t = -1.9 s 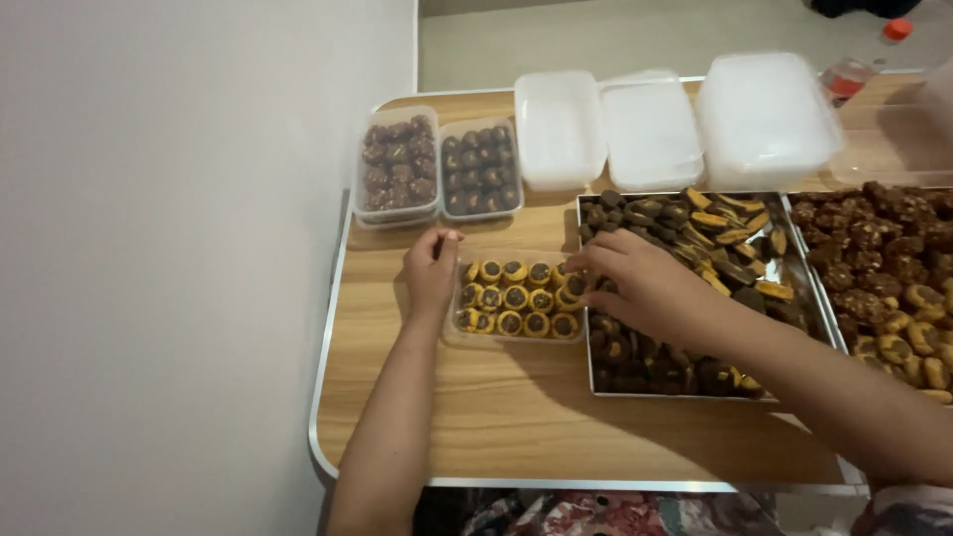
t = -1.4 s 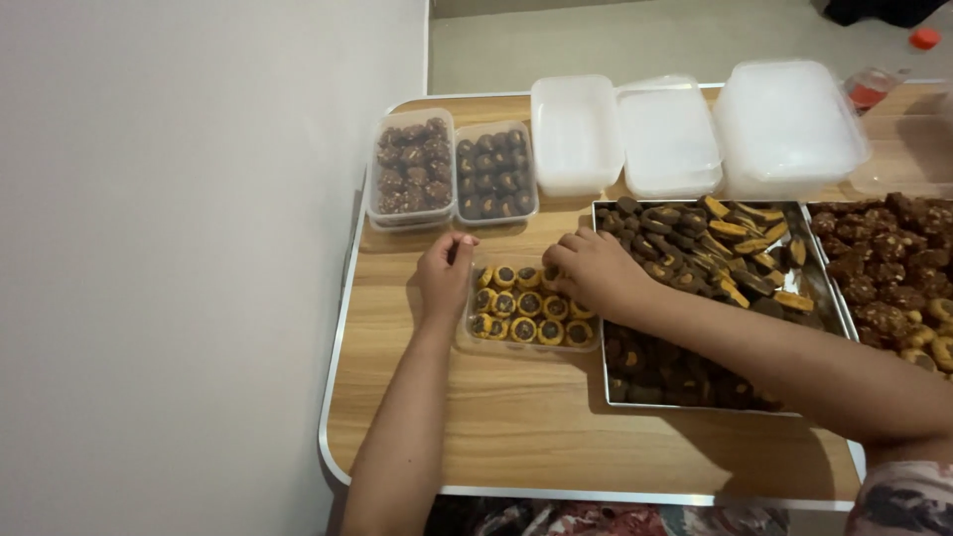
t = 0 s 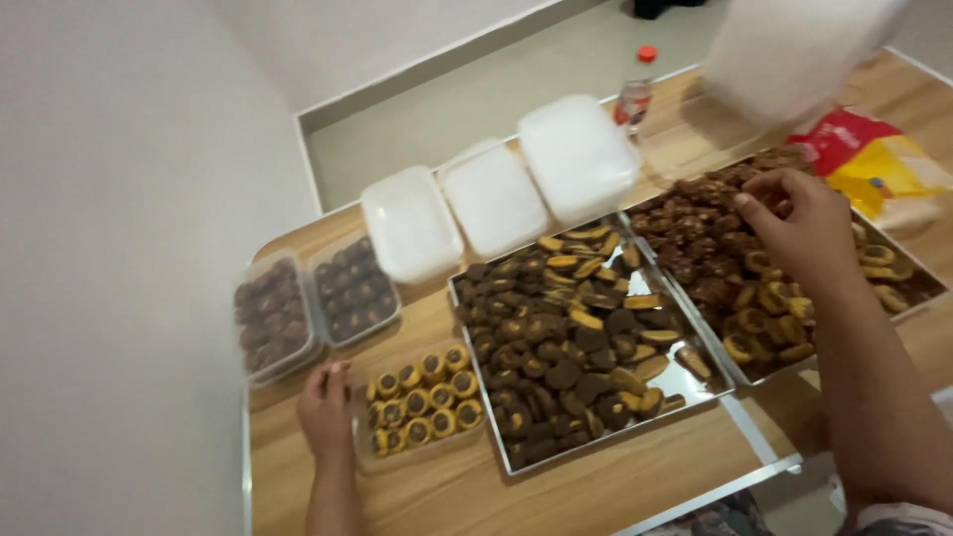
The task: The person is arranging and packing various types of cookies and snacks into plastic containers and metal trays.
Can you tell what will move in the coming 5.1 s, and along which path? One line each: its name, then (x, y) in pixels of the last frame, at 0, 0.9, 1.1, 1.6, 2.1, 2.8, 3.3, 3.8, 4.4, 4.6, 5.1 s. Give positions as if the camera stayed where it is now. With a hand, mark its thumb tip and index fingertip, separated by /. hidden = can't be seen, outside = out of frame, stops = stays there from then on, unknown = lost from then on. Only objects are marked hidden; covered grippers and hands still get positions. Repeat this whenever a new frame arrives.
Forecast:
right hand: (741, 200)/(748, 193) (827, 222)/(824, 208) (822, 222)/(826, 203) (812, 212)/(833, 199) (813, 217)/(829, 207) (812, 213)/(829, 203) (815, 212)/(832, 199) (810, 211)/(826, 200) (819, 210)/(824, 199) (823, 210)/(826, 197) (827, 209)/(820, 198)

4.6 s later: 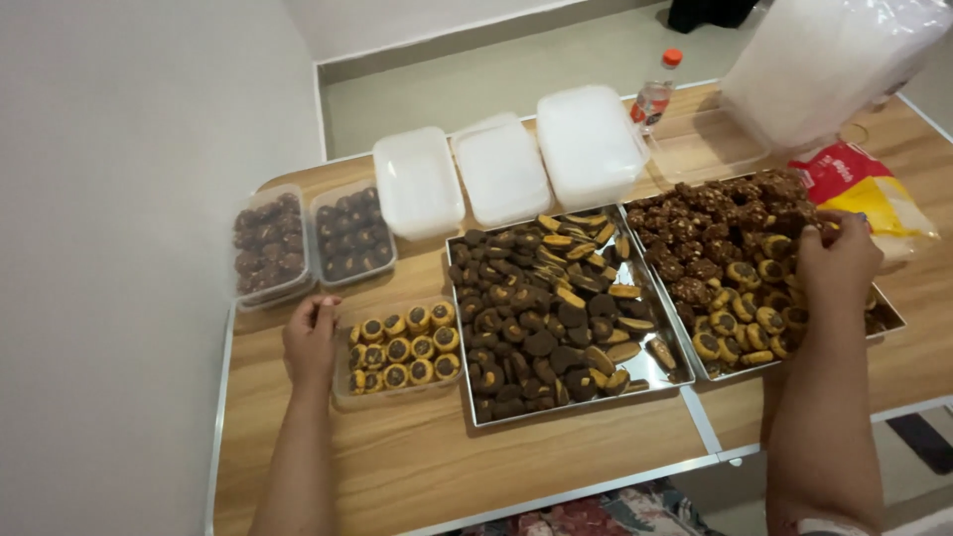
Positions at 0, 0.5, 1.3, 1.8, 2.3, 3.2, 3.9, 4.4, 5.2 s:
round chocolate-centered cookie: hidden hidden hidden hidden (777, 252) (798, 230) (796, 214) stops
right hand: (815, 230)/(820, 219) (819, 229)/(815, 218) (816, 230)/(804, 217) (814, 229)/(806, 215) (769, 252)/(795, 216) (806, 226)/(806, 204) (776, 228)/(802, 195) (779, 224)/(806, 200) (781, 226)/(808, 204)

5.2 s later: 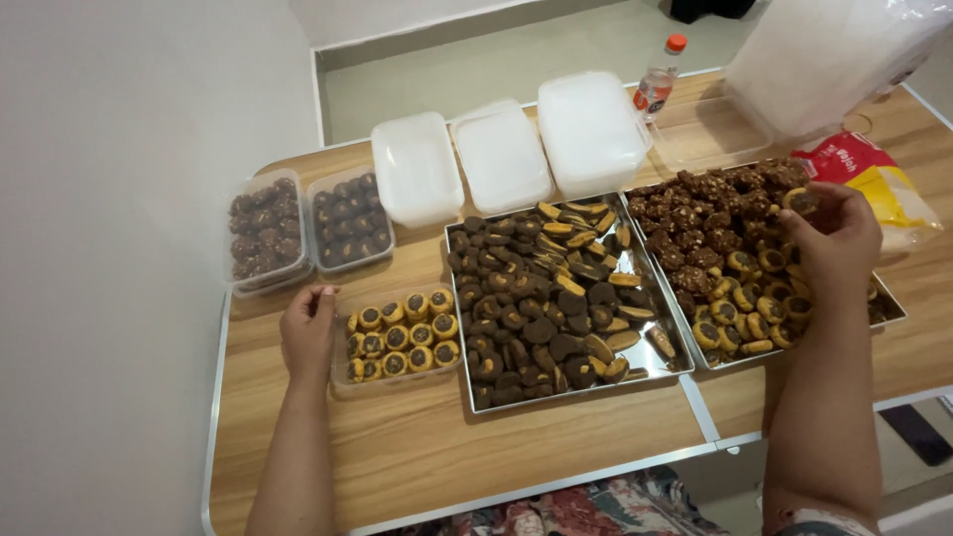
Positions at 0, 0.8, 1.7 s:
right hand: (782, 211)/(810, 189) (781, 211)/(807, 189) (769, 199)/(769, 206)

